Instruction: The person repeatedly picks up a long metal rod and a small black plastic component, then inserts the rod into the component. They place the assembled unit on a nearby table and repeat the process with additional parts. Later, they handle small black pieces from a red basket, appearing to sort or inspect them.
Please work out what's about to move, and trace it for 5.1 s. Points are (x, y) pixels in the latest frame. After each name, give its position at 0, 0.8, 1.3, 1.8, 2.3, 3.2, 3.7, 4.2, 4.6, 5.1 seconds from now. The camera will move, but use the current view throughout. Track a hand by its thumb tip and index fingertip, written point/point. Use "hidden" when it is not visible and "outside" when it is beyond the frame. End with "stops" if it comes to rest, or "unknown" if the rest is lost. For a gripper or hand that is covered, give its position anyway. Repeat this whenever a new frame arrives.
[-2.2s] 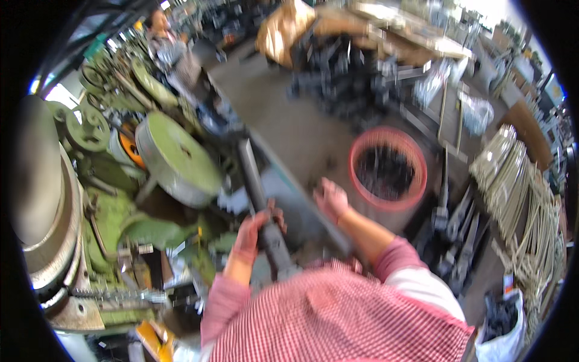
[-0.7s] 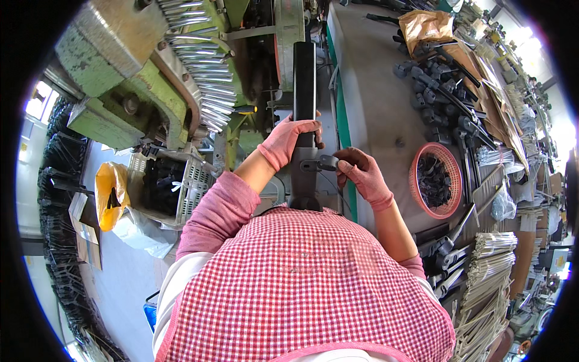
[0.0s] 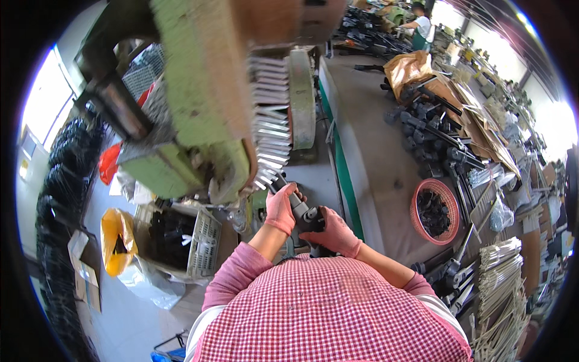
long black rod with gray plastic joint: (297, 206) (220, 191) (205, 197) (205, 200) (213, 203) (454, 147) hidden hidden hidden hidden
long black rod with gray plastic joint: (457, 256) (457, 256) (457, 256) (457, 256) (457, 256) (457, 256) (457, 256) (460, 251) (448, 257) (380, 181)
left hand: (296, 184)/(293, 185) (216, 205)/(221, 198) (211, 190)/(220, 196) (203, 196)/(210, 195) (182, 185)/(189, 187) (246, 261)/(248, 263) (266, 264)/(263, 259) (270, 240)/(269, 237) (306, 235)/(306, 231) (396, 162)/(401, 171)
right hand: (302, 237)/(317, 212) (231, 204)/(235, 202) (234, 221)/(242, 199) (235, 228)/(242, 210) (222, 227)/(227, 202) (445, 149)/(445, 150) (356, 209)/(355, 210) (443, 257)/(449, 255) (444, 258)/(440, 261) (388, 225)/(374, 219)

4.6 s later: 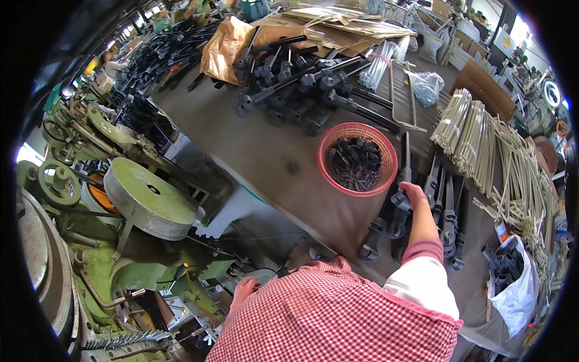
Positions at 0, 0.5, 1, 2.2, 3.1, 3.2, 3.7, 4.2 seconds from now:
long black rod with gray plastic joint: (404, 174) (261, 203) (229, 251) (222, 286) (172, 322) (176, 322) (182, 319) (185, 331)
small black plastic clip: (293, 168) (293, 168) (296, 166) (226, 295) hidden hidden hidden hidden
left hand: (259, 285)/(256, 279) (248, 186)/(265, 181) (207, 240)/(221, 237) (202, 285)/(200, 285) (168, 334)/(180, 326) (167, 326)/(178, 321) (174, 322)/(179, 319) (171, 331)/(171, 325)
right hand: (399, 186)/(398, 191) (295, 247)/(283, 245) (293, 172)/(299, 165) (237, 309)/(233, 290) (188, 340)/(187, 328) (196, 334)/(187, 319) (205, 333)/(196, 316) (203, 343)/(194, 323)

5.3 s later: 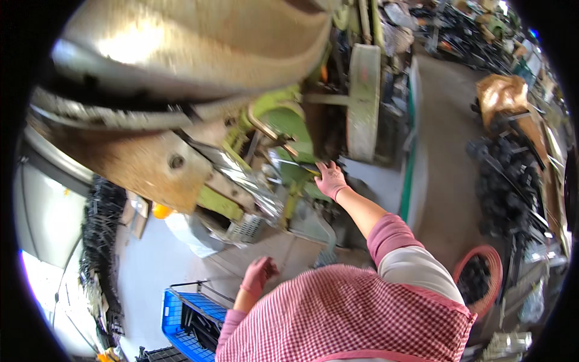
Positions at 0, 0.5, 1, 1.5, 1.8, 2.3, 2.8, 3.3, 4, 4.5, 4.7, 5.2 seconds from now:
black and yellow screwdriver: (303, 167) (323, 212) (292, 220) (258, 202) (253, 197) (363, 215) (296, 166) (302, 167) stops
red plastic basket of small parts: (477, 281) (477, 281) (477, 281) (477, 281) (477, 281) (477, 281) (477, 281) (477, 281) (472, 281) (450, 289) (456, 294) (456, 294)
bunch of small metal springs: hidden hidden hidden hidden hidden hidden hidden hidden hidden hidden (437, 292) (457, 301)
left hand: (265, 258)/(270, 259) (321, 220)/(325, 216) (276, 217)/(302, 189) (246, 205)/(285, 204) (231, 194)/(276, 183) (334, 257)/(346, 228) (246, 281)/(248, 278) (281, 246)/(285, 248) (432, 285)/(438, 280) (435, 280)/(441, 277) (443, 277)/(445, 268) (452, 276)/(456, 269)
right hand: (318, 176)/(321, 165) (340, 228)/(334, 225) (318, 246)/(304, 235) (294, 254)/(292, 240) (288, 250)/(289, 232) (352, 224)/(351, 222) (302, 175)/(299, 169) (369, 255)/(376, 251) (444, 278)/(457, 273) (421, 293)/(422, 289) (434, 295)/(436, 295) (455, 303)/(456, 298)

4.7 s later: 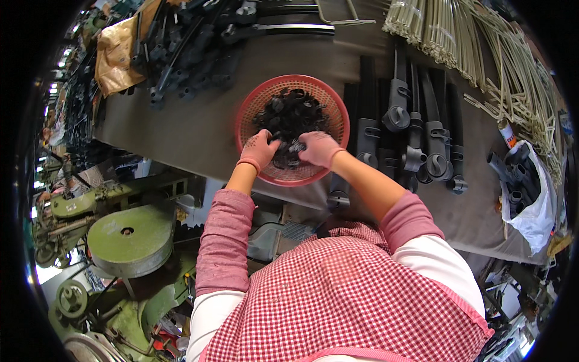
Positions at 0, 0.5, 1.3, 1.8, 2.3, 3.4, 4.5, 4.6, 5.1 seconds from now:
bunch of small metal springs: (298, 147) (296, 133) (298, 129) (300, 130) (301, 125) (295, 142) (302, 142) (298, 148) (280, 172)
small black plastic clip: hidden (249, 147) (261, 184) (264, 185) hidden hidden (231, 214) (222, 218) (209, 241)
left hand: (277, 142)/(269, 137) (266, 141)/(261, 132) (290, 149)/(285, 140) (289, 148)/(292, 143) (274, 134)/(283, 140) (276, 133)/(277, 149) (252, 165)/(256, 157) (240, 168)/(239, 153) (242, 186)/(232, 161)
right hand: (299, 154)/(303, 144) (297, 138)/(293, 134) (287, 132)/(286, 126) (291, 133)/(289, 131) (297, 136)/(291, 127) (298, 147)/(291, 134) (288, 151)/(281, 143) (284, 157)/(278, 147) (260, 186)/(255, 172)

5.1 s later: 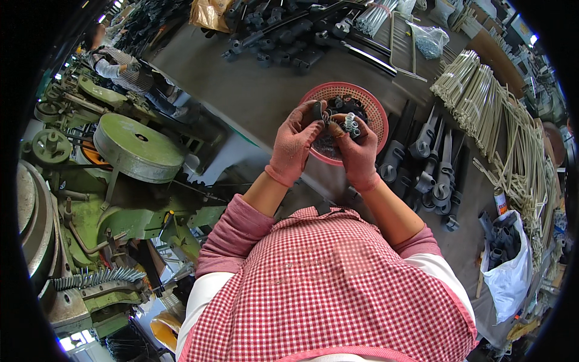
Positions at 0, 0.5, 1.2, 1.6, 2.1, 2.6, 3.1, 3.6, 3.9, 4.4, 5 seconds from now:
bunch of small metal springs: (351, 124) (337, 134) (327, 173) (338, 164) (350, 153) (344, 131) (344, 131) (364, 138) (363, 143) (356, 144) (352, 157)
small black plastic clip: (315, 112) (318, 121) (321, 158) (332, 156) stops
small black plastic clip: hidden hidden hidden hidden (331, 117) (312, 112) (316, 118) (338, 120) (337, 133) (332, 137) (309, 155)
left hand: (319, 120)/(319, 101) (310, 125)/(319, 124) (315, 163)/(321, 160) (333, 136)/(327, 133) (321, 123)/(323, 118) (318, 126)/(324, 119) (326, 130)/(330, 132) (333, 131)/(342, 132) (328, 141)/(334, 141) (324, 145)/(326, 142) (308, 161)/(307, 157)
right hand: (332, 126)/(331, 117) (325, 133)/(323, 126) (327, 178)/(324, 158) (322, 172)/(322, 167) (349, 156)/(343, 153) (349, 129)/(336, 133) (348, 131)/(342, 135) (347, 136)/(343, 131) (347, 139)/(344, 138) (340, 139)/(338, 138) (347, 148)/(345, 153)

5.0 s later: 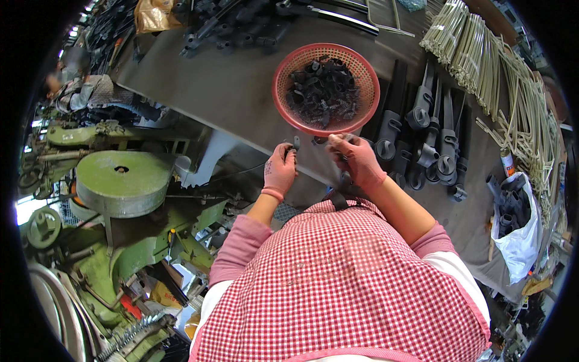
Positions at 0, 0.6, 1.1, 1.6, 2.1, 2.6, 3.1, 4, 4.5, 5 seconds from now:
bunch of small metal springs: (342, 145) (370, 123) (369, 114) (362, 123) (342, 141) (331, 152) (356, 112) (357, 105) (337, 138) (370, 127)
small black plastic clip: (294, 146) hidden hidden hidden (297, 134) stops
small black plastic clip: hidden hidden (337, 90) (346, 104) (329, 144) (331, 151) stops
small black plastic clip: hidden hidden hidden hidden hidden hidden (316, 105) (327, 85) (322, 122) (268, 129)
left hand: (295, 151)/(294, 146) (316, 119)/(318, 109) (330, 91)/(332, 88) (336, 110)/(340, 112) (318, 137)/(320, 133) (306, 110)/(303, 105) (312, 105)/(314, 100) (323, 99)/(328, 91) (311, 130)/(316, 123) (273, 129)/(267, 121)
right hand: (333, 136)/(333, 141) (366, 117)/(361, 118) (369, 108)/(364, 106) (354, 115)/(349, 109) (331, 158)/(331, 146) (328, 157)/(326, 153) (354, 108)/(343, 105) (351, 101)/(347, 95) (327, 136)/(319, 135) (370, 127)/(363, 130)

